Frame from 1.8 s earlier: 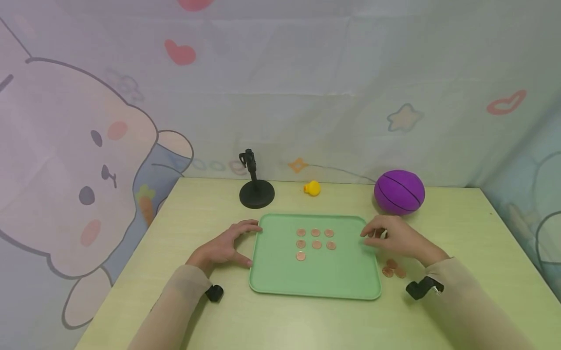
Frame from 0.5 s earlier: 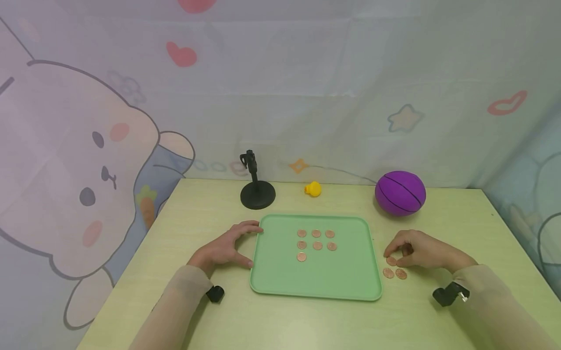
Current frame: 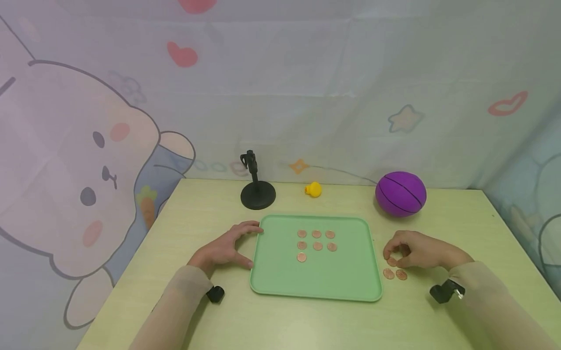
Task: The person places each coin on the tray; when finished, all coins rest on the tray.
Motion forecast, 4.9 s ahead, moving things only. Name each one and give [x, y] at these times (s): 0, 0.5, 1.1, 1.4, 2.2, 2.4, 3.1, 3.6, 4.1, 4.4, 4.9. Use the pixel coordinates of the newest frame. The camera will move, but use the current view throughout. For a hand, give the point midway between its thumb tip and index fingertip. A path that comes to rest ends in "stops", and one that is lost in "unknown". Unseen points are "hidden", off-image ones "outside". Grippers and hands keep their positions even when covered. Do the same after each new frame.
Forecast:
copper coin: [392, 262] [393, 261] [393, 259] [394, 254] [393, 253] [393, 254] [389, 250] [375, 244] [347, 247] [337, 251] [327, 256]
right hand: [381, 257] [382, 256] [383, 255] [384, 251] [380, 251] [380, 251] [377, 247] [365, 242] [340, 245] [330, 247] [322, 255]

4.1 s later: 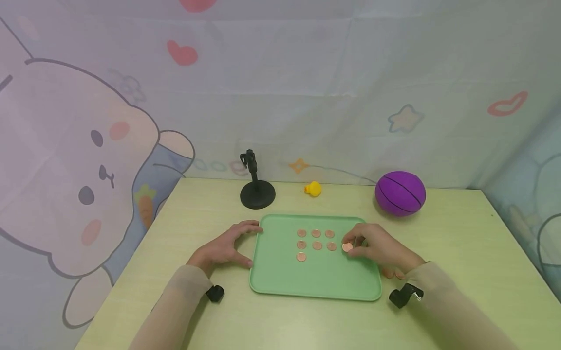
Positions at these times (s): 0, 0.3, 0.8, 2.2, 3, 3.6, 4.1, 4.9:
copper coin: [347, 247] [337, 251] [327, 255] [317, 257] stops
right hand: [340, 244] [329, 247] [321, 255] [313, 254] [348, 235] [375, 257] [379, 265] [379, 267]

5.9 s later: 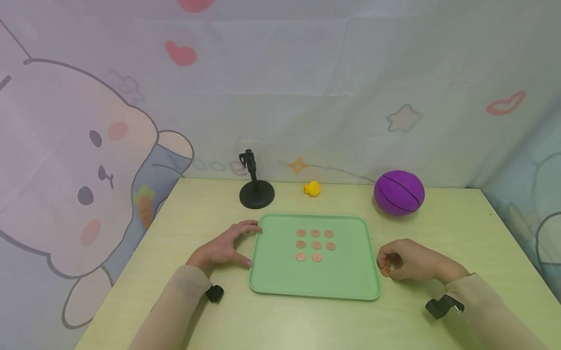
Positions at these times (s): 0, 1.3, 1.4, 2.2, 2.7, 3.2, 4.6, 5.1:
copper coin: [387, 270] [384, 262] [384, 262] [387, 260] [377, 251] [360, 252] [333, 258] [333, 259]
right hand: [379, 266] [371, 258] [371, 258] [375, 257] [367, 247] [351, 250] [326, 253] [327, 254]

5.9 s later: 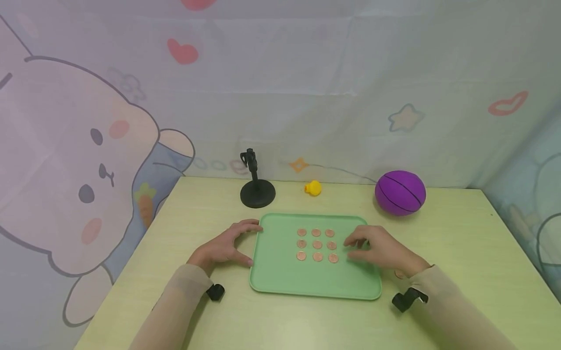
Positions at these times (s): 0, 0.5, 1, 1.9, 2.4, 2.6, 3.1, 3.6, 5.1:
right hand: [340, 246] [366, 246] [382, 256] [388, 265] stops

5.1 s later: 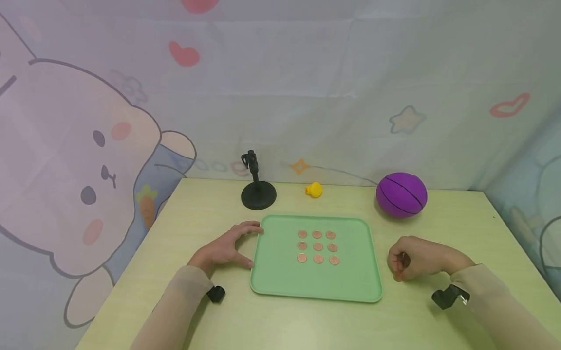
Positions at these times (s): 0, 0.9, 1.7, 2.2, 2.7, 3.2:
copper coin: [398, 276] [395, 273] [391, 263] [365, 254] [328, 260] [307, 266]
right hand: [391, 270] [383, 271] [380, 260] [355, 252] [321, 257] [301, 260]

